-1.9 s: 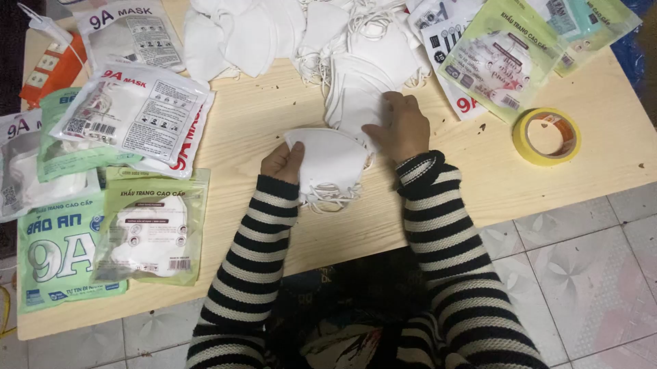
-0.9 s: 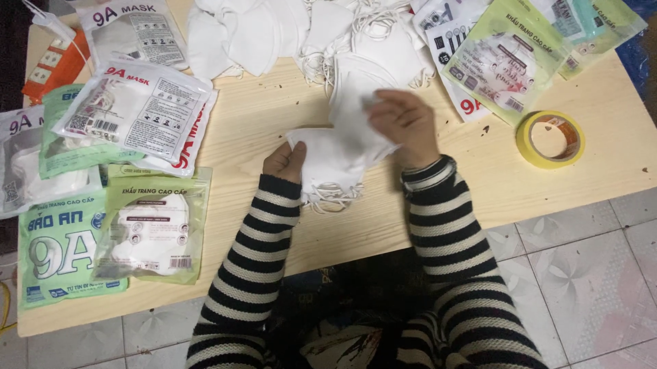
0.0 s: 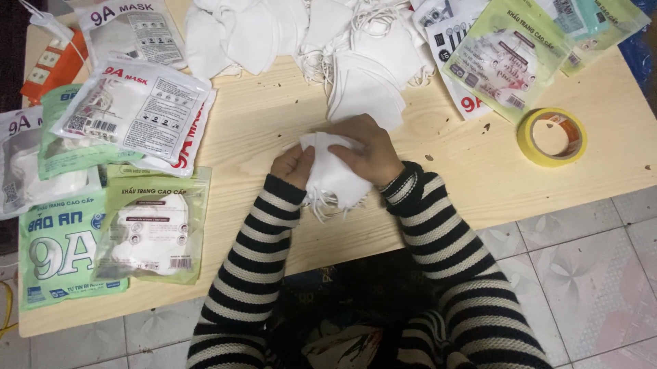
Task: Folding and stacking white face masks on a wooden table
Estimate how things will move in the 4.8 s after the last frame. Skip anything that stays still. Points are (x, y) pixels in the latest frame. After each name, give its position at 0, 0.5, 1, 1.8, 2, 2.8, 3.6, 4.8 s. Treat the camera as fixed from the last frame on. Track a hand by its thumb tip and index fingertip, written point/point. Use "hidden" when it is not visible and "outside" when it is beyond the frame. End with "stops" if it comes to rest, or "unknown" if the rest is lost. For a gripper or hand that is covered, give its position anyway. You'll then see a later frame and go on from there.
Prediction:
stack of white face masks: (333, 174) (336, 181) (337, 183) (334, 169) (333, 172) (317, 170) (299, 135) (296, 174)
white face mask: (335, 169) (341, 179) (341, 182) hidden hidden hidden hidden hidden
white face mask: (368, 95) (368, 95) (368, 95) (362, 106) (359, 112) (316, 154) hidden hidden
left hand: (312, 146)/(316, 140) (322, 150)/(326, 153) (333, 152)/(335, 152) (307, 146)/(308, 139) (303, 153)/(281, 126) (294, 147)/(292, 144) (259, 138)/(266, 149) (267, 168)/(269, 160)
right hand: (328, 148)/(327, 130) (335, 149)/(333, 137) (327, 151)/(326, 137) (366, 127)/(384, 103) (369, 122)/(378, 114) (315, 170)/(310, 128) (345, 103)/(349, 99) (370, 91)/(386, 56)

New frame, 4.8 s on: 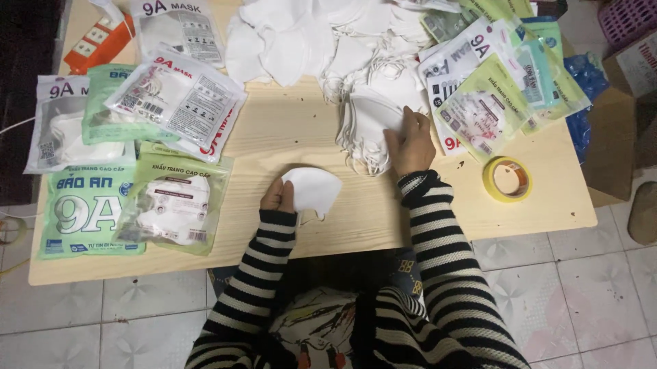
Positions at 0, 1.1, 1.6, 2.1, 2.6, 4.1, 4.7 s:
stack of white face masks: (312, 191) (313, 193) (314, 193) (319, 198) (326, 202) stops
white face mask: (377, 115) (383, 121) (385, 130) (334, 190) (328, 197) stops
left hand: (288, 182)/(289, 174) (283, 183)/(288, 175) (287, 186)/(290, 180) (297, 181)/(307, 179) stops
right hand: (387, 132)/(406, 107) (400, 129)/(406, 125) (408, 128)/(407, 115) (355, 173)/(358, 168) (345, 182)/(347, 179) (343, 185)/(344, 184) (381, 139)/(407, 106)

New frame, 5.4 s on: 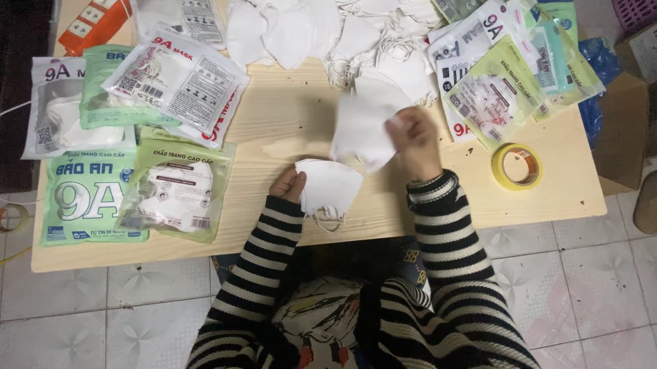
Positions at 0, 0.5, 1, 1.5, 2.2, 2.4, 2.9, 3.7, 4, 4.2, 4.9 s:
white face mask: (364, 129) (330, 188) (331, 187) hidden hidden hidden hidden hidden hidden hidden hidden
white face mask: hidden (386, 115) (379, 110) (345, 163) (332, 187) (332, 188) (333, 187) hidden hidden hidden hidden
white face mask: hidden hidden hidden (385, 113) (385, 113) (382, 112) (382, 116) (337, 189) stops
right hand: (387, 119)/(395, 115) (342, 166)/(346, 159) (383, 122)/(403, 94) (358, 148)/(366, 140) (380, 117)/(401, 92) (380, 123)/(404, 93) (391, 117)/(395, 109) (346, 152)/(347, 148) (385, 130)/(408, 101) (383, 131)/(405, 105) (391, 122)/(392, 114)

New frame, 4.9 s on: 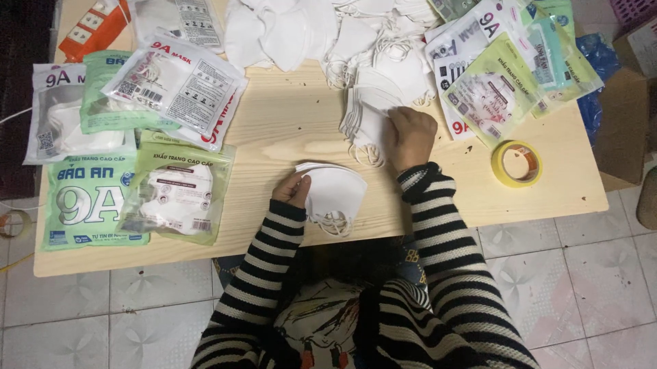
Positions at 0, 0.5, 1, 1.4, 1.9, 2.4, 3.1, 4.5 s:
stack of white face masks: (333, 193) (331, 197) (333, 193) (333, 193) (333, 193) (333, 194) (332, 193) (330, 170)
white face mask: (378, 121) (338, 190) (336, 190) (336, 190) hidden hidden hidden hidden
white face mask: hidden (380, 117) (380, 117) (377, 121) (378, 137) (382, 140) (379, 143) (332, 166)
left hand: (303, 178)/(306, 171) (304, 175)/(309, 168) (305, 177)/(309, 171) (304, 178)/(308, 170) (307, 175)/(311, 169) (306, 177)/(310, 169) (306, 176)/(309, 169) (305, 153)/(305, 147)
right hand: (388, 122)/(388, 114) (340, 174)/(336, 171) (372, 125)/(390, 104) (386, 134)/(401, 114) (399, 119)/(409, 116) (391, 136)/(408, 127) (407, 128)/(409, 127) (390, 116)/(396, 113)

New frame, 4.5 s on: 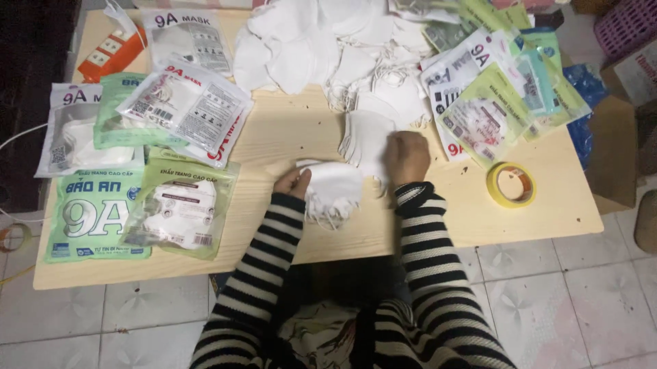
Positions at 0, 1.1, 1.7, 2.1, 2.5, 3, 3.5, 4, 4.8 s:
stack of white face masks: (332, 188) (332, 160) (323, 149) (327, 155) (324, 166) (328, 171) (310, 154) (320, 164) (329, 163)
white face mask: hidden (384, 105) (378, 118) (381, 115) (343, 163) (336, 171) (359, 151) (347, 157) (331, 159)
left hand: (308, 171)/(308, 165) (309, 140)/(309, 134) (292, 134)/(293, 126) (299, 138)/(300, 131) (301, 140)/(305, 135) (306, 142)/(310, 141) (278, 137)/(282, 133) (299, 141)/(304, 134) (307, 151)/(299, 125)
right hand: (390, 137)/(395, 135) (376, 125)/(392, 102) (384, 122)/(393, 109) (410, 106)/(415, 107) (342, 139)/(346, 132) (331, 145)/(332, 139) (360, 119)/(363, 120) (349, 128)/(352, 126) (371, 133)/(385, 113)

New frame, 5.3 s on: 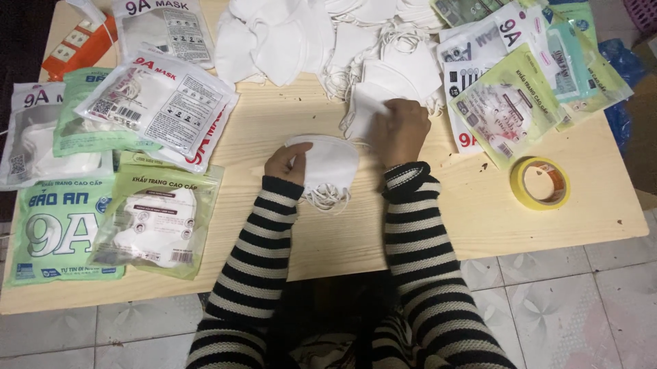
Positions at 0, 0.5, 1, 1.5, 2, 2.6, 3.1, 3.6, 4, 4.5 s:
white face mask: (370, 111) (338, 154) (329, 162) (326, 160) hidden hidden hidden hidden hidden hidden
white face mask: hidden (383, 106) (369, 106) (370, 99) (330, 167) (332, 165) (333, 165) (324, 168) (333, 166) hidden
white face mask: hidden hidden hidden hidden (390, 104) (366, 115) (371, 104) (365, 118) (402, 95) (343, 151)
left hand: (304, 152)/(309, 143) (286, 135)/(302, 137) (298, 144)/(301, 138) (293, 145)/(297, 136) (296, 144)/(305, 136) (298, 150)/(302, 150) (298, 149)/(304, 153) (298, 148)/(306, 152) (299, 149)/(304, 161) (300, 144)/(307, 153)
right hand: (380, 118)/(388, 107) (338, 133)/(346, 118) (373, 118)/(390, 90) (392, 101)/(392, 99) (330, 149)/(330, 139) (368, 110)/(370, 106) (389, 102)/(392, 98) (386, 101)/(386, 101) (423, 99)/(428, 91) (346, 129)/(347, 122)

